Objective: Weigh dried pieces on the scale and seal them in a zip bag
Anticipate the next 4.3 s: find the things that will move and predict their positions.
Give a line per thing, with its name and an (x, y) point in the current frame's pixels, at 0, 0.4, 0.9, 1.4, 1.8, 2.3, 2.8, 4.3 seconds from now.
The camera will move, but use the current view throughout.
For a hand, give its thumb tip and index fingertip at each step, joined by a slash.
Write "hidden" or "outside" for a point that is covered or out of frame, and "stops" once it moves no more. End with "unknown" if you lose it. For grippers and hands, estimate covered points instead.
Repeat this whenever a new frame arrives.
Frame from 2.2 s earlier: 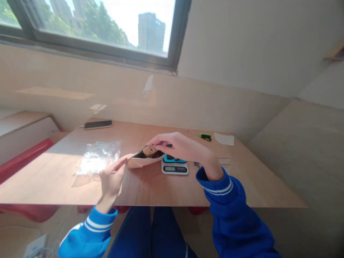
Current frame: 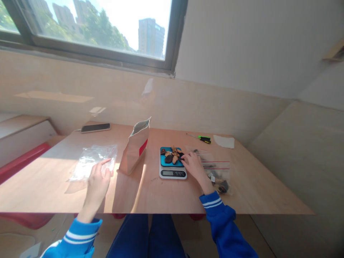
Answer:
clear zip bag with red seal: (94, 161) (94, 161) (92, 161) (87, 164) (134, 193) (143, 196) (131, 192) (131, 192)
small dark dried piece: (182, 158) (184, 164) (190, 184) (190, 185) (190, 185) (190, 185) hidden (190, 185)
left hand: (108, 168)/(111, 161) (98, 167)/(103, 159) (100, 164)/(101, 157) (98, 161)/(95, 162) (138, 197)/(137, 190) (136, 195)/(136, 193) (128, 191)/(128, 190) (130, 191)/(130, 195)
right hand: (183, 160)/(182, 159) (185, 165)/(183, 167) (197, 191)/(191, 188) (184, 212)/(175, 211) (148, 196)/(146, 187) (155, 195)/(159, 191) (183, 164)/(182, 162) (191, 173)/(195, 177)

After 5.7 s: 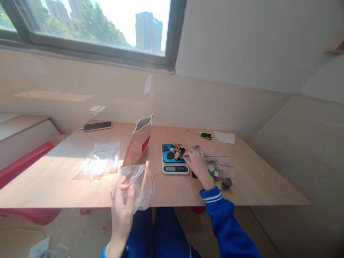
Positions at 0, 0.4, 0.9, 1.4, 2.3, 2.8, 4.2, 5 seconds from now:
clear zip bag with red seal: (137, 186) (138, 187) (139, 187) (138, 187) (139, 187) (139, 187) (146, 184) hidden
handful of tan dried slices: (177, 151) (177, 151) (177, 151) (177, 151) (176, 152) (176, 150) (170, 149) hidden
left hand: (131, 187)/(131, 190) (133, 187)/(132, 191) (134, 187)/(133, 191) (133, 187)/(132, 192) (135, 186)/(134, 191) (133, 187)/(134, 192) (138, 180)/(138, 186) unknown
right hand: (186, 155)/(185, 158) (189, 183)/(185, 183) (189, 205)/(184, 207) (189, 206)/(184, 208) (172, 155)/(173, 145) (177, 156)/(173, 147) (176, 150)/(172, 144) (174, 154)/(172, 150)

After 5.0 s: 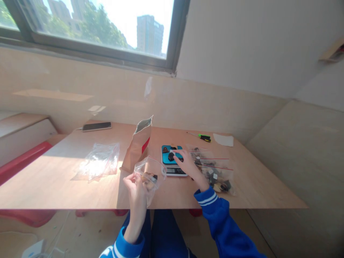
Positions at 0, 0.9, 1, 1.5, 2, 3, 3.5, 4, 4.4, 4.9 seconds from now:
clear zip bag with red seal: hidden (153, 173) (153, 173) (151, 173) (152, 174) (151, 176) (151, 175) (145, 180) (158, 190) (169, 189)
handful of tan dried slices: hidden (154, 175) (154, 175) (151, 175) (151, 176) (151, 178) (150, 177) (145, 183) (160, 196) (169, 196)
right hand: (174, 155)/(172, 151) (176, 158)/(175, 150) (175, 156)/(175, 148) (179, 157)/(177, 153) (173, 155)/(171, 153) (168, 149)/(170, 146) (184, 155)/(179, 152) (194, 177)/(189, 170) (173, 179)/(168, 168) (183, 173)/(186, 175)

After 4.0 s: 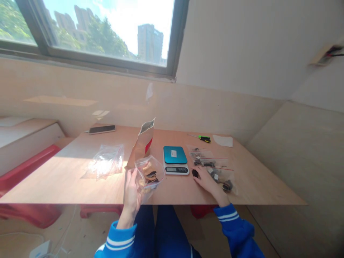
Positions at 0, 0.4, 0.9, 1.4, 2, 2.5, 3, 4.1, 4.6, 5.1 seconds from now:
clear zip bag with red seal: (149, 176) (162, 185) (171, 185) (165, 184) (165, 188) (165, 186) (164, 188) (166, 191) (165, 193) (165, 194)
handful of tan dried slices: (150, 178) (163, 187) (171, 188) (163, 187) (163, 192) (162, 191) (163, 193) (167, 195) (165, 197) (165, 198)
left hand: (141, 168)/(144, 166) (156, 168)/(161, 171) (158, 176)/(163, 176) (147, 173)/(151, 177) (149, 177)/(151, 180) (150, 174)/(153, 174) (144, 176)/(144, 175) (160, 181)/(159, 180) stops
right hand: (195, 176)/(190, 170) (175, 175)/(170, 165) (184, 170)/(187, 173) (189, 176)/(180, 174) (184, 178)/(180, 176) (186, 175)/(180, 174) (189, 177)/(185, 175) (172, 181)/(170, 182) (170, 182)/(167, 184) (170, 182)/(166, 185)

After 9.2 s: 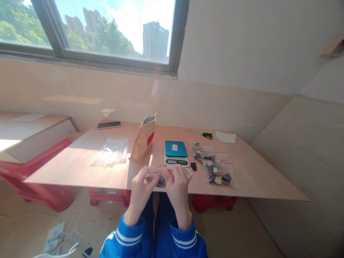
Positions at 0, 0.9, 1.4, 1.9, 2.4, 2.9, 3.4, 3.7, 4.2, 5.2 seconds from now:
left hand: (160, 173)/(159, 172) (159, 173)/(160, 172) (162, 175)/(163, 175) (155, 174)/(156, 174) (157, 175)/(158, 175) (157, 175)/(158, 175) (156, 175)/(157, 176) (157, 176)/(159, 176) (153, 176)/(155, 175) (150, 173)/(150, 173)
right hand: (168, 170)/(165, 173) (166, 172)/(164, 173) (171, 170)/(166, 174) (166, 171)/(164, 173) (169, 171)/(163, 176) (167, 171)/(162, 175) (165, 171)/(163, 177) (169, 172)/(164, 178) (163, 173)/(163, 178) (163, 175)/(163, 171)

